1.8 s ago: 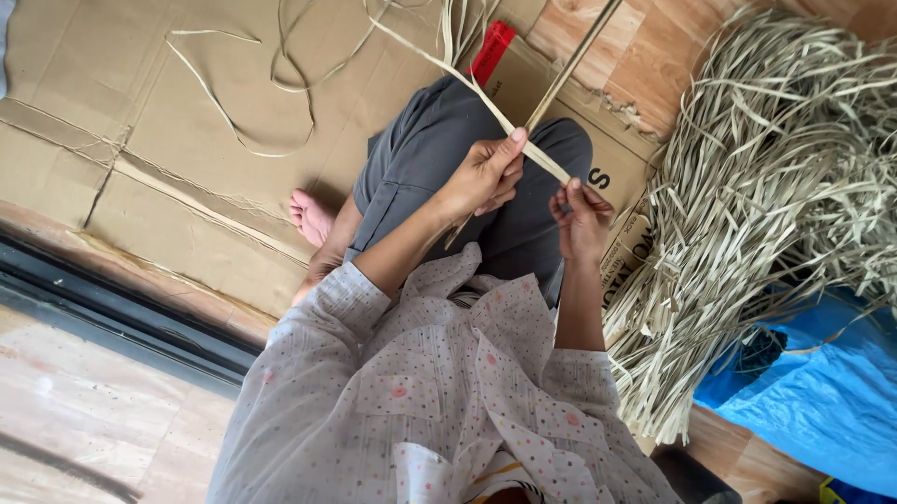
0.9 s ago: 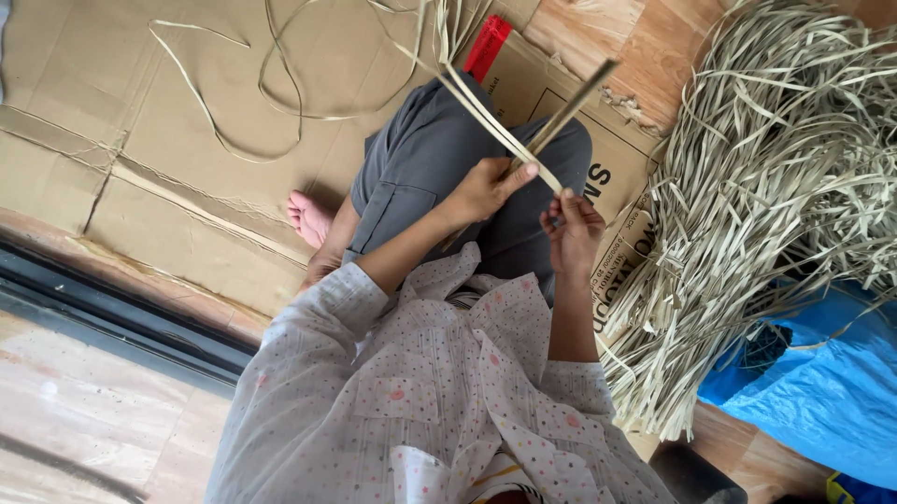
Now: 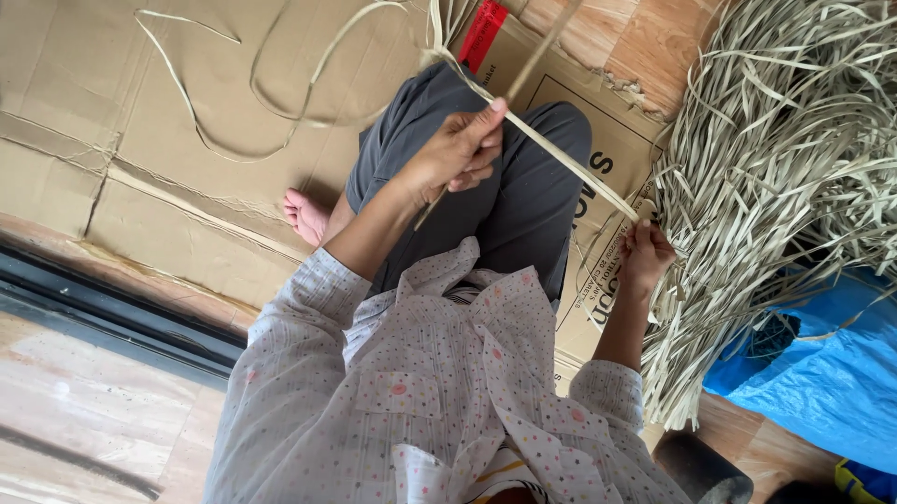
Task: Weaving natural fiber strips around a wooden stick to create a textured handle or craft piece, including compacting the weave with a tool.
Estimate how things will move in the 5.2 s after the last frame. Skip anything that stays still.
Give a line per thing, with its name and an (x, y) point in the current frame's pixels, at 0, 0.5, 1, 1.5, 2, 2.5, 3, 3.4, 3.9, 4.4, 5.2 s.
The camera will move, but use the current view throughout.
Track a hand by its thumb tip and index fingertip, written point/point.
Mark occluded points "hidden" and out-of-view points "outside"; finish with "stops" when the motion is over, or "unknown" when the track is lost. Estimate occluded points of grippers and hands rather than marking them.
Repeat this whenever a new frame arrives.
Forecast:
flat wooden stick: (507, 98) (525, 110) (500, 90) (483, 90) (530, 132) (539, 150) (496, 118) (554, 162) (553, 160) (501, 127) (531, 166)
pair of long pale fiber strips: (451, 63) (458, 68) (455, 61) (449, 59) (450, 68) (440, 66) (438, 77) (462, 96) (469, 110) (444, 113) (486, 93)
left hand: (498, 100)/(481, 146) (512, 121)/(490, 165) (489, 109)/(475, 155) (475, 102)/(467, 153) (520, 161)/(492, 186) (514, 159)/(483, 207) (486, 134)/(464, 180) (531, 180)/(511, 221) (525, 172)/(495, 224) (483, 128)/(461, 185) (519, 194)/(494, 215)
right hand: (647, 219)/(635, 224) (563, 161)/(574, 136) (533, 153)/(523, 151) (512, 160)/(512, 154) (517, 158)/(505, 168) (542, 184)/(531, 203) (557, 189)/(546, 202) (538, 186)/(527, 211) (560, 203)/(549, 218) (596, 203)/(583, 217) (528, 188)/(519, 205)

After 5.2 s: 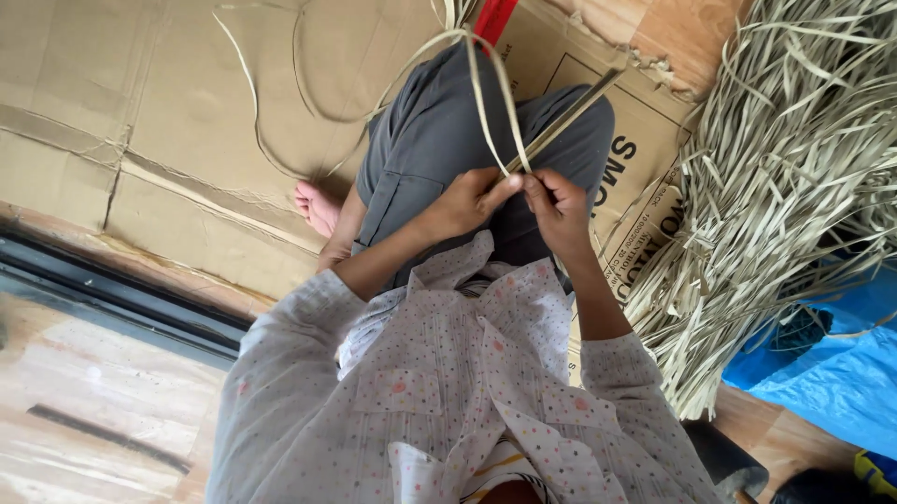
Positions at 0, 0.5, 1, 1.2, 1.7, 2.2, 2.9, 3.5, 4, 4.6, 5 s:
flat wooden stick: (530, 153) (547, 153) (556, 168) (545, 161) (493, 130) (480, 116) (560, 144) (547, 136) (561, 122) (563, 137) (535, 118)
pair of long pale fiber strips: (481, 77) (480, 98) (494, 141) (492, 161) (503, 160) (503, 153) (531, 161) (523, 152) (531, 142) (533, 154) (507, 137)
left hand: (517, 182)/(493, 205) (532, 182)/(515, 201) (520, 188)/(495, 232) (507, 180)/(485, 228) (469, 134)/(454, 193) (459, 120)/(444, 177) (545, 177)/(525, 205) (529, 170)/(508, 206) (543, 162)/(523, 189) (544, 168)/(523, 205) (539, 156)/(523, 181)
right hand: (527, 175)/(518, 193) (526, 182)/(521, 211) (570, 194)/(562, 207) (596, 193)/(583, 208) (612, 195)/(600, 210) (617, 197)/(607, 204) (579, 138)/(543, 169) (562, 119)/(552, 133) (561, 124)/(550, 150) (576, 90)/(552, 130) (616, 93)/(599, 146)

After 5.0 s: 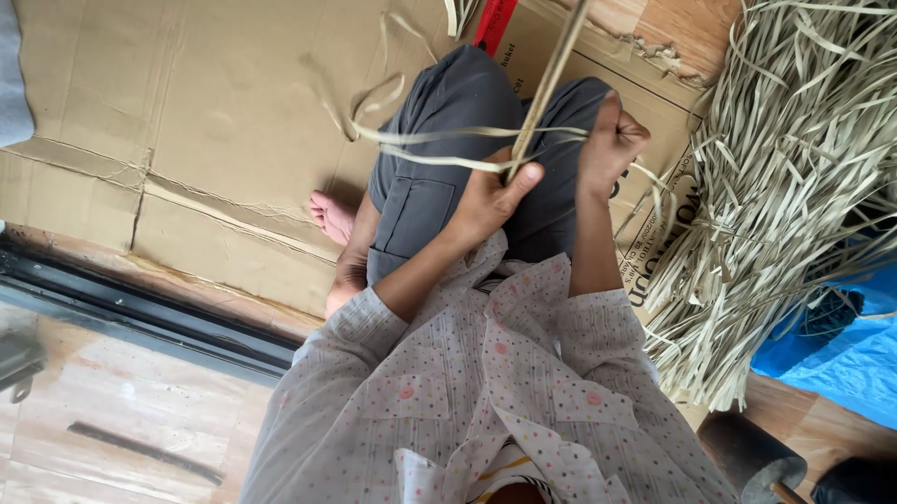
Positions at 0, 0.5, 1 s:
flat wooden stick: (528, 129) (564, 131) (585, 151)
pair of long pale fiber strips: (505, 148) (529, 157) (537, 181)
left hand: (536, 166)/(523, 190) (552, 159)/(540, 200) (561, 187)/(540, 226)
right hand: (611, 95)/(598, 148) (576, 105)/(568, 155) (608, 97)/(594, 129)

